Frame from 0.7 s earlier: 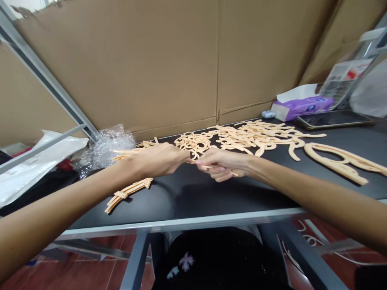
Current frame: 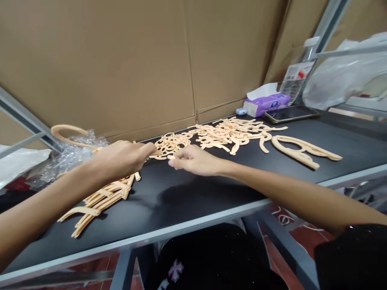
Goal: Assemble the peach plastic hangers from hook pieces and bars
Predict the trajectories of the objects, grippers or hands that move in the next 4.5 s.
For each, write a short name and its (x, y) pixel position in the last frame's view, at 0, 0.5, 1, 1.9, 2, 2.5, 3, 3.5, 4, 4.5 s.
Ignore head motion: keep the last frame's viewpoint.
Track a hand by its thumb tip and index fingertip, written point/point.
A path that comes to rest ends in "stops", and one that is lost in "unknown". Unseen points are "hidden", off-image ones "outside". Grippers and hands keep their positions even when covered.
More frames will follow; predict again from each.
peach folding plastic hanger: (115, 153) (142, 158) (140, 165) (141, 169) (141, 170) (138, 169) (135, 174) (134, 174) (128, 173) (127, 173)
right hand: (168, 164)/(179, 171) (183, 148)/(188, 150) (181, 145)/(188, 150) (181, 158)/(191, 163) (182, 159)/(191, 163) (180, 161)/(190, 166) (180, 165)/(190, 168) (179, 164)/(188, 168) (183, 163)/(187, 164) (180, 162)/(185, 163)

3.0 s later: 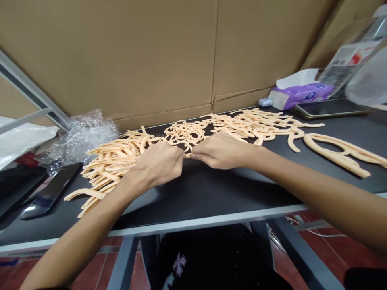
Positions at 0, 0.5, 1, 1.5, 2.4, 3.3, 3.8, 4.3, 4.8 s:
peach folding plastic hanger: (142, 161) (141, 161) (135, 159) (133, 159) (132, 131) (162, 117) (159, 119) (156, 127) (155, 126)
left hand: (179, 155)/(174, 165) (179, 158)/(173, 164) (177, 160)/(170, 166) (179, 156)/(173, 160) (181, 137)/(176, 145) (203, 131)/(203, 138) (201, 134)/(197, 144) (196, 140)/(194, 147) (192, 140)/(191, 147)
right hand: (192, 155)/(202, 160) (191, 155)/(200, 159) (195, 154)/(198, 156) (192, 152)/(196, 154) (203, 143)/(214, 148) (216, 137)/(232, 144) (215, 139)/(226, 148) (213, 144)/(220, 151) (215, 144)/(217, 147)

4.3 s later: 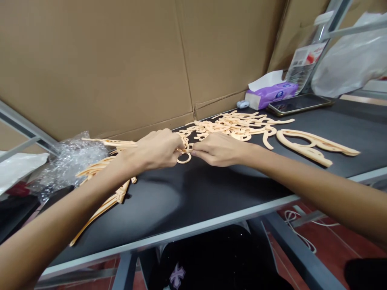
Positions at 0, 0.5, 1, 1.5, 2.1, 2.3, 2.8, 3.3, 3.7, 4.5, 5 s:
peach folding plastic hanger: (136, 145) (136, 144) (129, 144) (125, 137) (137, 123) (135, 129) (115, 135) (120, 137) (137, 141) (162, 116) (160, 126)
left hand: (175, 152)/(175, 158) (172, 152)/(173, 158) (173, 151)/(168, 160) (177, 145)/(171, 153) (171, 146)/(174, 148) (164, 145)/(169, 149) (141, 138)/(145, 139) (146, 141)/(150, 141) (161, 151)/(164, 149) (123, 134)/(115, 139) (150, 148)/(146, 138)
right hand: (192, 153)/(202, 158) (196, 152)/(200, 154) (198, 151)/(196, 151) (190, 144)/(195, 149) (195, 141)/(205, 150) (194, 147)/(204, 154) (205, 124)/(202, 128) (190, 145)/(185, 132) (182, 155)/(175, 143) (186, 135)/(194, 146) (185, 140)/(194, 148)

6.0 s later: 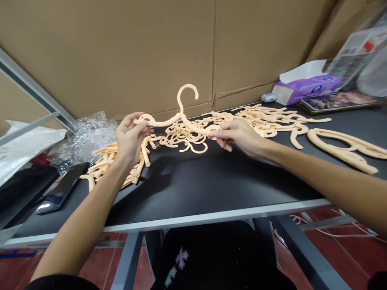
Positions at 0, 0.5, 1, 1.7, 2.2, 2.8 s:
peach folding plastic hanger: (181, 116) (172, 140) (173, 148) (185, 139) (188, 138) (190, 135)
left hand: (148, 123)/(142, 116) (148, 120)/(135, 115) (164, 128)/(157, 116) (177, 136)/(174, 128) (180, 137)/(177, 134) (180, 137)/(177, 135)
right hand: (209, 136)/(216, 144) (204, 147)/(217, 155) (204, 151)/(214, 158) (203, 151)/(216, 158) (201, 150)/(216, 158) (203, 149)/(213, 155)

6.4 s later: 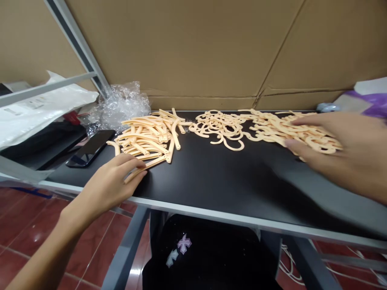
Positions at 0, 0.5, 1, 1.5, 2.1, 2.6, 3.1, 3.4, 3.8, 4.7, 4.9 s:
peach plastic hanger bar: (145, 168) (146, 167) (154, 165) (180, 170) (216, 160) (212, 153) (215, 159) (217, 160) (218, 160) (214, 153) (212, 153)
peach plastic hook piece: (233, 145) (231, 148) (243, 134) (259, 127) (258, 142) (255, 144) (252, 141) (245, 150) (249, 141) stops
left hand: (148, 171)/(147, 170) (143, 173)/(139, 174) (161, 164)/(155, 168) (185, 174)/(189, 171) (216, 159)/(228, 161) (213, 159)/(230, 159) (220, 162)/(229, 166) (217, 162)/(231, 170) (210, 146)/(214, 148) (220, 160)/(227, 162) (222, 158)/(225, 159)
right hand: (286, 140)/(285, 127) (232, 149)/(232, 153) (252, 127)/(251, 131) (258, 121)/(251, 127) (244, 141)/(241, 141) (252, 148)/(241, 144) (247, 146)/(238, 141) (242, 152)/(236, 152) (252, 141)/(240, 145) (252, 147)/(238, 151) (249, 144)/(236, 147)

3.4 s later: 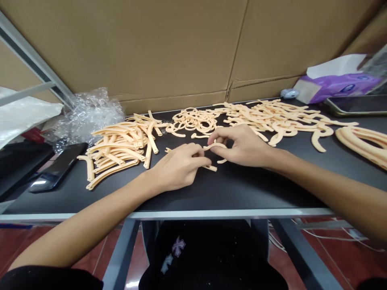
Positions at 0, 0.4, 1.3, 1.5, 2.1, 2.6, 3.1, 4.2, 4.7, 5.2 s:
peach plastic hanger bar: (193, 160) (194, 160) (189, 153) (188, 153) (185, 154) (188, 157) (191, 156) (187, 151) (186, 151) (185, 146)
peach plastic hook piece: (218, 146) (220, 137) (219, 141) (218, 139) (218, 138) (220, 140) (220, 142) (227, 123) (226, 124) (224, 127)
left hand: (194, 162)/(208, 167) (185, 147)/(190, 149) (196, 160)/(204, 160) (198, 157)/(202, 158) (190, 158)/(200, 159) (197, 159)/(196, 163) (194, 159)/(198, 160) (200, 158)/(201, 159) (205, 160)/(201, 160) (195, 157)/(202, 159)
right hand: (215, 148)/(211, 149) (222, 136)/(212, 142) (223, 143)/(211, 148) (219, 140)/(209, 144) (218, 140)/(210, 142) (212, 149)/(207, 144) (215, 154)/(210, 153) (217, 139)/(221, 136) (209, 136)/(219, 135) (208, 139)/(217, 141)

